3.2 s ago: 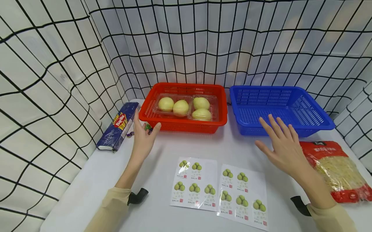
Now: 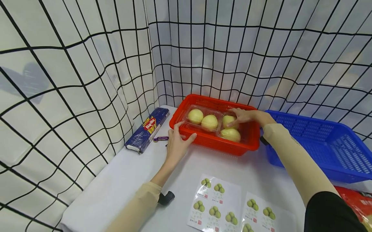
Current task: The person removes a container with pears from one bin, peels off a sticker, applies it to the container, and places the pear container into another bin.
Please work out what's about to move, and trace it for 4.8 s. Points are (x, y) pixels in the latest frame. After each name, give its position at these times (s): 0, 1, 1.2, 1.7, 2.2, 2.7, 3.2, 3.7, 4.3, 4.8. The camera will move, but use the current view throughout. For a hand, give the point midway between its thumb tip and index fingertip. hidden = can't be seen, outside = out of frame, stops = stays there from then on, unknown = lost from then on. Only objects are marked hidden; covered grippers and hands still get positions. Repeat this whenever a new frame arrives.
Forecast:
clear plastic container with two pears: (231, 128) (233, 127) (233, 127) (241, 119) (259, 122) (284, 155) (293, 183) (297, 187) stops
right hand: (220, 117) (221, 115) (221, 115) (236, 103) (258, 105) (288, 140) (296, 175) (301, 178) (302, 186) (307, 179)

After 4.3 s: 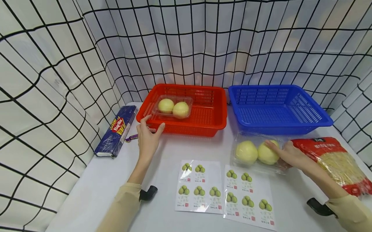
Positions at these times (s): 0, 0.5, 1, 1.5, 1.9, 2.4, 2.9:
right hand: (266, 151) (270, 144) (270, 133) (231, 113) (194, 96) (180, 86) (172, 94)

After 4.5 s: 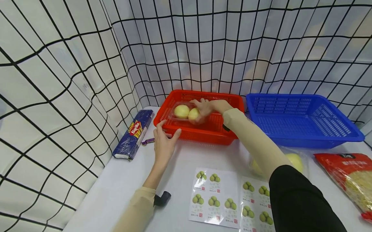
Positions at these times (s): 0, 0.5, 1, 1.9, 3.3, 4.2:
clear plastic container with two pears: (188, 113) (189, 108) (194, 103) (212, 143) (219, 158) (219, 158)
right hand: (185, 112) (186, 107) (191, 101) (213, 142) (219, 158) (219, 158)

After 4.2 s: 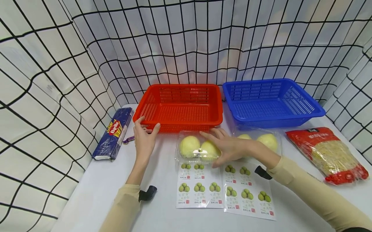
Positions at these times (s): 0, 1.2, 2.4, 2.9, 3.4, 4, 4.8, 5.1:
sheet of pear stickers: (248, 189) (248, 189) (256, 194) (257, 195) (259, 197) (261, 196) (256, 181) (255, 182)
left hand: (144, 120) (220, 192) (229, 172) (227, 172) (226, 175) (231, 181) (236, 158) (232, 163)
right hand: (198, 148) (245, 196) (241, 182) (241, 186) (239, 185) (242, 187) (241, 160) (239, 162)

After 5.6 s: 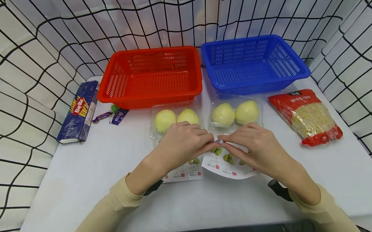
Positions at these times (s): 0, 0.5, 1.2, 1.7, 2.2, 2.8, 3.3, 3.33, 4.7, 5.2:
sheet of pear stickers: (231, 159) (232, 161) (231, 168) (231, 167) (230, 166) (227, 169) (223, 172) (223, 173) (223, 174) (221, 161)
pear label sticker: hidden hidden hidden hidden (229, 132) (234, 143) (247, 123) (249, 118) (246, 109) (247, 110)
left hand: (207, 145) (207, 147) (209, 148) (212, 149) (215, 146) (212, 150) (208, 152) (208, 152) (207, 153) (209, 144)
right hand: (214, 144) (216, 147) (220, 151) (222, 147) (225, 143) (233, 140) (251, 118) (253, 114) (244, 113) (226, 128)

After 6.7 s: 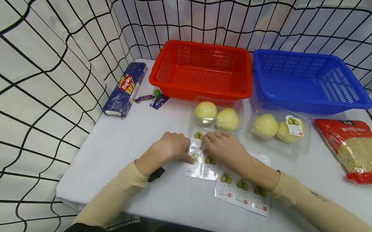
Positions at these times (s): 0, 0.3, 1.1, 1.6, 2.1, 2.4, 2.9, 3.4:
sheet of pear stickers: (205, 157) (204, 164) (201, 166) (201, 167) (199, 167) stops
left hand: (180, 158) (180, 166) (183, 154) (185, 151) stops
right hand: (199, 145) (195, 151) (193, 152) (189, 155) (190, 154) (193, 152) (197, 147) (185, 152)

